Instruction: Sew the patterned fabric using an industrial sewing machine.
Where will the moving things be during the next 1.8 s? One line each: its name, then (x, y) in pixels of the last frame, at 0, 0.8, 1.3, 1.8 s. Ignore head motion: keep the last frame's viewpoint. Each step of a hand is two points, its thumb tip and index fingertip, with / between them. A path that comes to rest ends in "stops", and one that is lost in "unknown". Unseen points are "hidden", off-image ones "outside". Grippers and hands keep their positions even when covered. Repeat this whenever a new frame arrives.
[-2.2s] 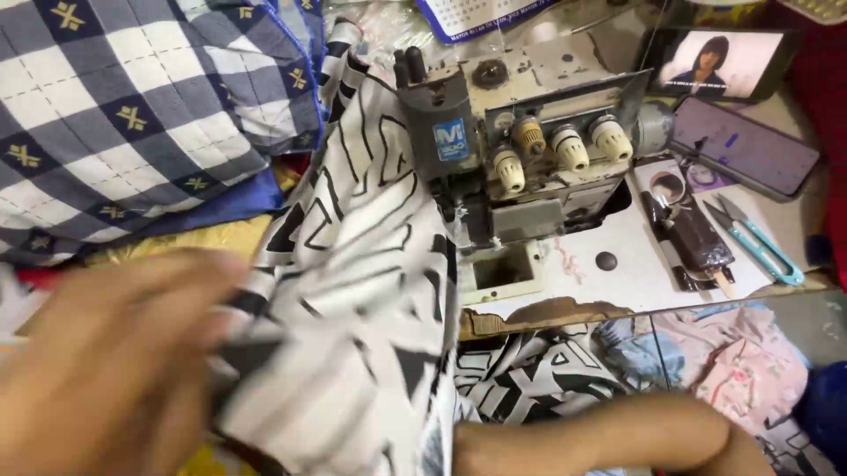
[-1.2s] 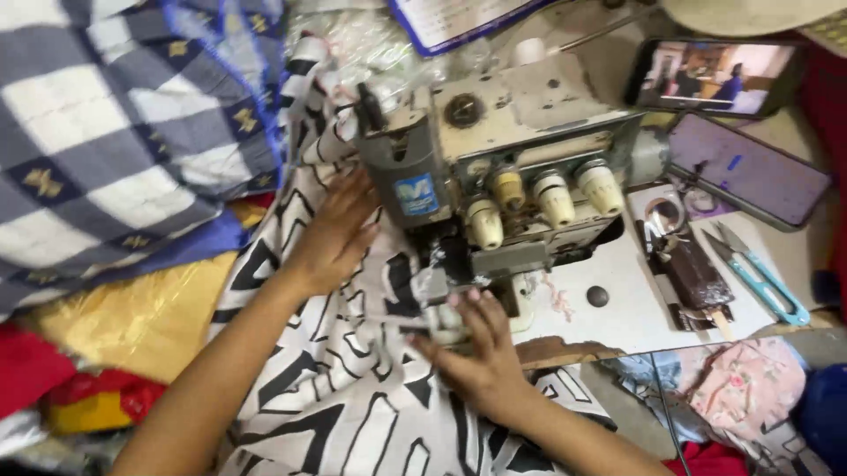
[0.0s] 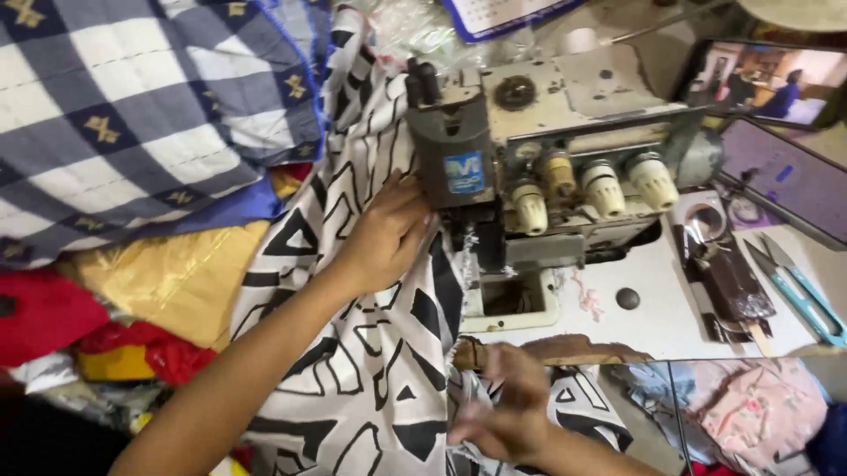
left hand: (428, 214)/(439, 213) (425, 216)/(445, 197) (426, 218)/(442, 211) (426, 197)/(446, 178)
right hand: (451, 441)/(463, 408) (483, 412)/(497, 426) (476, 415)/(464, 423) (485, 396)/(472, 397)

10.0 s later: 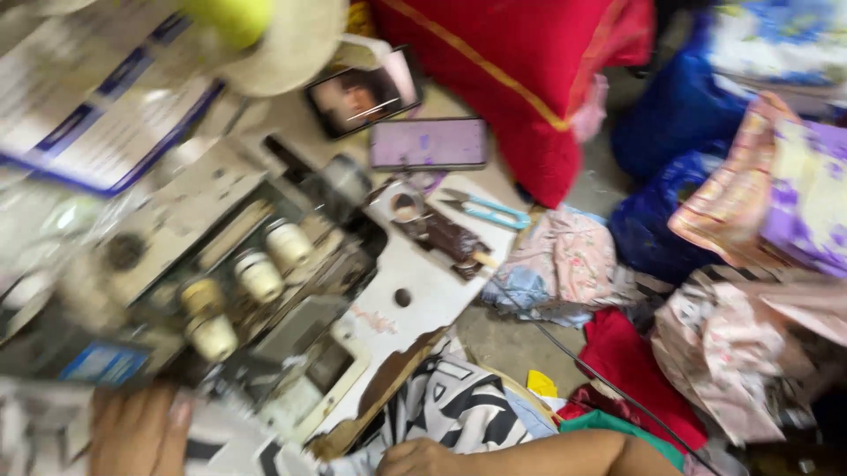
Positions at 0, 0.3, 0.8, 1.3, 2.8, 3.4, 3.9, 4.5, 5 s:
black-and-white patterned fabric: (251, 443) outside outside outside outside outside outside outside outside
left hand: (178, 408)/(171, 401) (140, 416)/(146, 387) (120, 415)/(138, 373) (120, 420)/(123, 370) (133, 414)/(123, 376) (131, 414)/(122, 375) (126, 439)/(138, 398) (113, 423)/(133, 383) (114, 389)/(127, 345)
right hand: outside outside outside outside (178, 440)/(161, 441) (261, 457)/(248, 462) outside outside outside

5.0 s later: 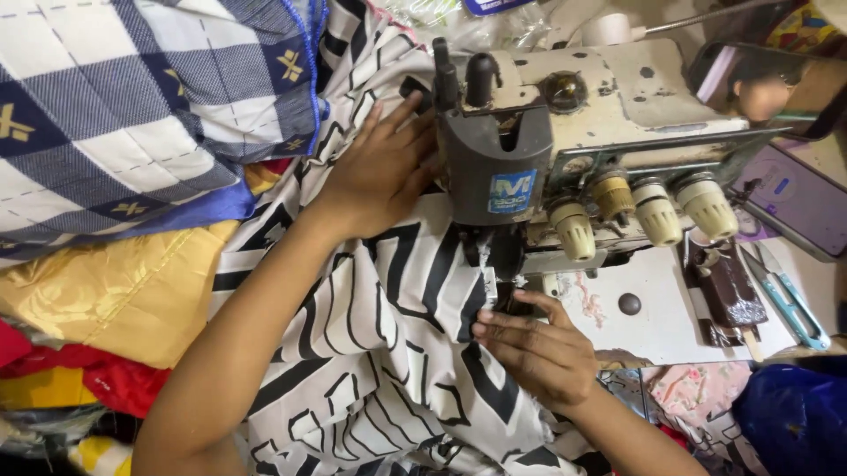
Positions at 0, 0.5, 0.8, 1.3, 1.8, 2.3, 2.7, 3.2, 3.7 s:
black-and-white patterned fabric: (384, 304) (451, 317) (470, 311) stops
chocolate ice cream bar: (732, 288) (732, 288) (732, 288) (720, 302) (796, 318) outside outside outside outside
left hand: (438, 163)/(451, 135) (402, 179)/(387, 178) unknown
right hand: (483, 349)/(479, 348) (721, 396)/(728, 389) (807, 388)/(831, 385) (831, 394)/(834, 397) outside outside outside outside outside

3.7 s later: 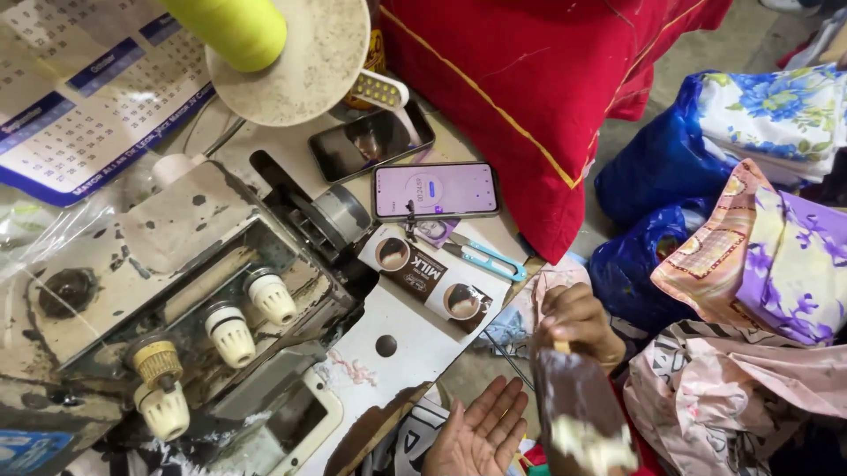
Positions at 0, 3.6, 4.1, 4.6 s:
chocolate ice cream bar: (582, 413) (434, 288) stops
phone with purple timer screen: (435, 189) (429, 195) (418, 180) (403, 184)
right hand: (582, 363)/(556, 334) (474, 229)/(456, 125) (444, 228)/(458, 117) (424, 224)/(451, 134)

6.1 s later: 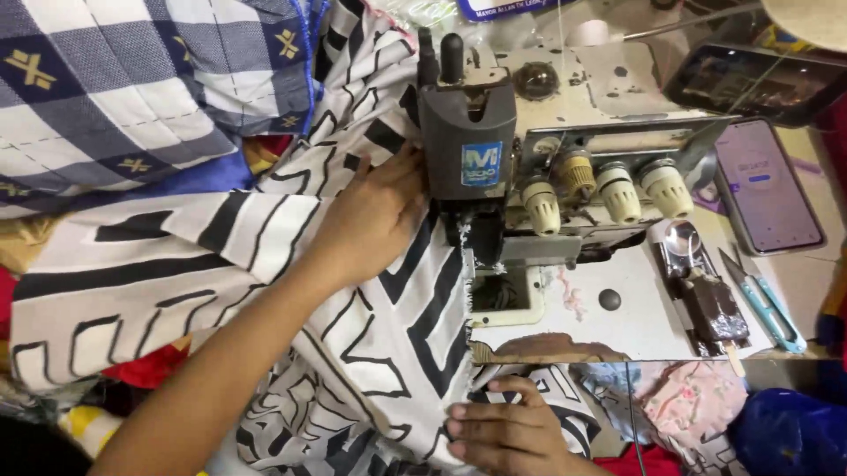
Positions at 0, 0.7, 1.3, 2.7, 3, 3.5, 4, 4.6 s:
black-and-white patterned fabric: (351, 304) (367, 277) (366, 278) (353, 284) (358, 275) (369, 259) (361, 271) (357, 283)
left hand: (418, 196)/(436, 174) (436, 172)/(454, 150) (433, 160)/(450, 134) (429, 207)/(441, 179) (430, 188)/(441, 166) (430, 150)/(451, 118) (399, 163)/(427, 122) (459, 216)/(441, 253)
right hand: (453, 450)/(451, 452) (467, 396)/(468, 397) (483, 380)/(471, 379) (465, 439)/(459, 444) (479, 406)/(469, 412) (491, 350)/(474, 354) (485, 338)/(476, 341) (491, 230)/(503, 222)

